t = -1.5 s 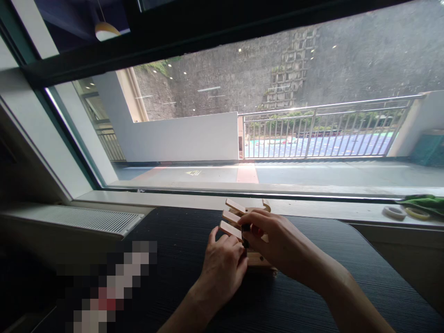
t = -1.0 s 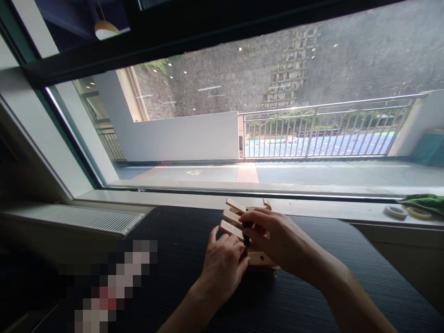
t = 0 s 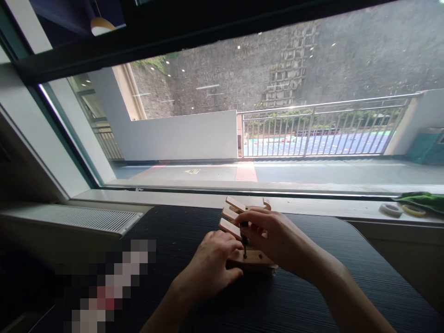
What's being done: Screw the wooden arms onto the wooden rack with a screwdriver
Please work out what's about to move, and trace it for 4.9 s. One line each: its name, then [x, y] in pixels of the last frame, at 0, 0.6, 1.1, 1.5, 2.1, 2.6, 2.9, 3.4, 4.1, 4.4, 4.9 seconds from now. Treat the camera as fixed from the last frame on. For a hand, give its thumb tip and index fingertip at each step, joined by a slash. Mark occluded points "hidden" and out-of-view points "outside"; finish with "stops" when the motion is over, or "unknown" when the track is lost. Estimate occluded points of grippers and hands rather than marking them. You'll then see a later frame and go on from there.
left hand: [243, 273]/[246, 255] [233, 259]/[242, 255] [236, 259]/[244, 250] [237, 260]/[242, 253] [239, 261]/[242, 249] [251, 259]/[251, 255] [246, 253]/[251, 252] stops
right hand: [243, 228]/[233, 229] [245, 228]/[236, 230] [247, 224]/[239, 224] [247, 226]/[247, 224] [239, 225]/[237, 225] [247, 234]/[242, 235] [244, 231]/[241, 235] [244, 229]/[234, 228] [240, 230]/[232, 227] [242, 226]/[234, 229] [242, 225]/[231, 223]

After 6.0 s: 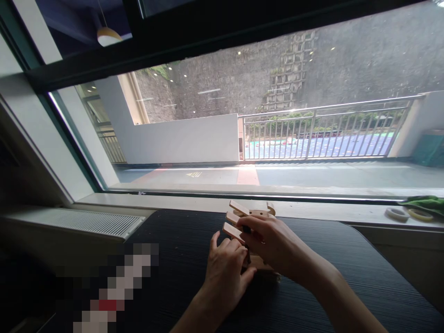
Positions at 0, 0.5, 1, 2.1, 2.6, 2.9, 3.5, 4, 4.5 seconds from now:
right hand: [240, 233]/[237, 234] [247, 234]/[241, 239] [247, 236]/[239, 238] [248, 235]/[238, 232] [247, 234]/[237, 230] [246, 234]/[238, 236] [249, 232]/[242, 239] [249, 235]/[237, 236] [249, 237]/[235, 230]

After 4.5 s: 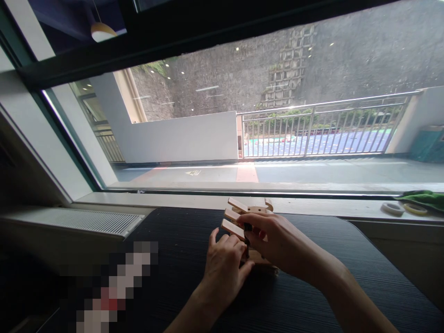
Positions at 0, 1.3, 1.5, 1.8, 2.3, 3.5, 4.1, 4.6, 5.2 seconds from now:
right hand: [247, 233]/[234, 226] [247, 228]/[241, 231] [248, 225]/[244, 228] [245, 229]/[236, 231] [247, 231]/[234, 228] [249, 228]/[239, 232] stops

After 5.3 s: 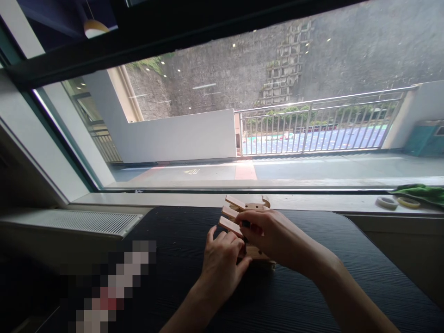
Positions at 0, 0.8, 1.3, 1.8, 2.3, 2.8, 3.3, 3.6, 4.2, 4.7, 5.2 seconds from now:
right hand: [245, 226]/[237, 230] [242, 220]/[239, 224] [238, 226]/[235, 229] [237, 228]/[233, 230] [241, 228]/[232, 227] [241, 227]/[231, 225] [242, 228]/[231, 225] [241, 222]/[234, 222] [243, 223]/[232, 220] stops

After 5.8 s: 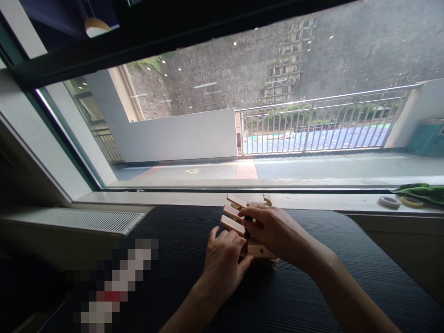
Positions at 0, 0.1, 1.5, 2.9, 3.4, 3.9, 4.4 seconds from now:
left hand: [250, 254]/[247, 251] [250, 253]/[248, 249] [251, 257]/[250, 244] [247, 262]/[243, 244] [252, 259]/[246, 248] stops

